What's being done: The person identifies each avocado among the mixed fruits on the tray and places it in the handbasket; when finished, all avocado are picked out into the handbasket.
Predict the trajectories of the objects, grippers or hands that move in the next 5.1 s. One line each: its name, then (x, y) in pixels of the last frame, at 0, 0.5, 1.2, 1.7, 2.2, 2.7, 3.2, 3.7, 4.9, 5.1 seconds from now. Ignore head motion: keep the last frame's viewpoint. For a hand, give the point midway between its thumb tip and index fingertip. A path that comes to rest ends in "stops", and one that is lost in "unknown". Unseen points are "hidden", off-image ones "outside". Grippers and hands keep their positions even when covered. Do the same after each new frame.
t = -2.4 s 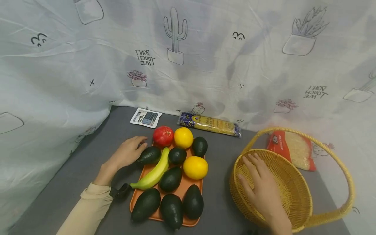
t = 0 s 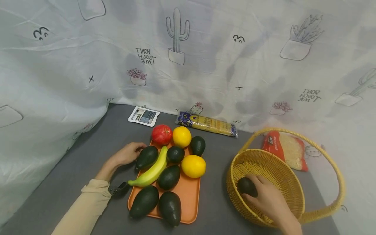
dark green avocado: (170, 208) (170, 208) (170, 208) (170, 208) (172, 205) (174, 203) (227, 181) (265, 183) (261, 189) (261, 189)
right hand: (244, 187) (241, 189) (232, 178) (169, 217) (165, 218) (169, 209) (223, 179) (264, 182) (259, 189) (258, 188)

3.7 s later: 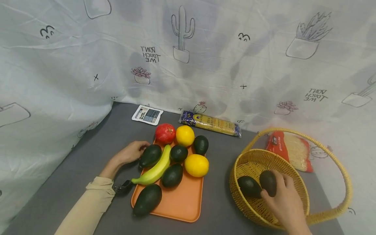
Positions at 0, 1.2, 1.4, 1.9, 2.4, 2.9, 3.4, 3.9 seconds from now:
dark green avocado: (269, 183) (266, 189) (266, 189) (272, 197) stops
dark green avocado: (147, 200) (147, 200) (147, 200) (147, 200) (147, 200) (147, 201) (149, 198) (207, 167)
right hand: (268, 182) (263, 189) (262, 189) (226, 175) (150, 200) (138, 211) (141, 207) (199, 171)

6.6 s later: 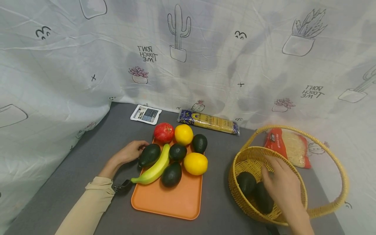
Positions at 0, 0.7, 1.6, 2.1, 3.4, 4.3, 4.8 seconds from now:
dark green avocado: (199, 144) (199, 144) (199, 142) (198, 143) (245, 150) (246, 160) (245, 162)
right hand: (263, 163) (222, 129) (194, 141) (194, 142) (242, 148) (244, 161) (242, 162)

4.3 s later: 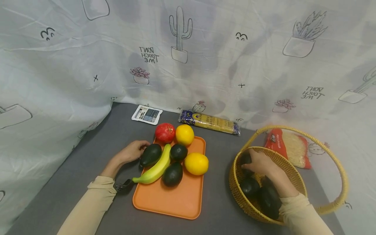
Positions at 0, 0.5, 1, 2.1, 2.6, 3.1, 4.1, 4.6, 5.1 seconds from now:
dark green avocado: (172, 175) (172, 175) (172, 175) (172, 175) (171, 174) (172, 174) (238, 151) (259, 152) (257, 157)
right hand: (244, 161) (243, 162) (247, 156) (165, 182) (161, 183) (163, 181) (232, 151) (256, 151) (258, 159)

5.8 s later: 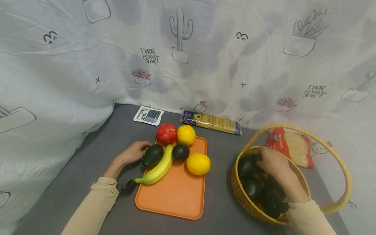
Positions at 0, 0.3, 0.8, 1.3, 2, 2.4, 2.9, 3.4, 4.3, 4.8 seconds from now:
dark green avocado: (181, 152) (181, 152) (181, 152) (179, 153) (179, 153) (184, 145) (225, 142) (260, 161) (263, 173) (265, 175)
right hand: (257, 159) (245, 149) (196, 146) (174, 154) (175, 154) (180, 147) (222, 144) (258, 160) (261, 176) (252, 164)

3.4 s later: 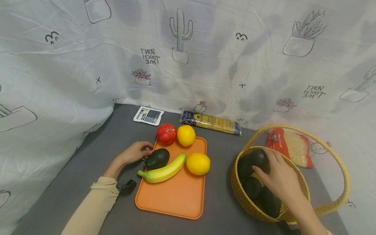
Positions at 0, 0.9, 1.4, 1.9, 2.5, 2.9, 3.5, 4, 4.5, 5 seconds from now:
dark green avocado: (260, 161) (263, 173) (264, 175) (266, 177) (266, 177) (266, 177) (266, 177) (266, 177) hidden hidden
dark green avocado: (157, 159) (157, 159) (157, 159) (157, 159) (157, 159) (159, 162) (157, 161) (176, 153) (242, 159) (259, 176)
right hand: (257, 159) (260, 176) (251, 164) (209, 149) (162, 155) (151, 161) (153, 161) (171, 152) (238, 158) (254, 175)

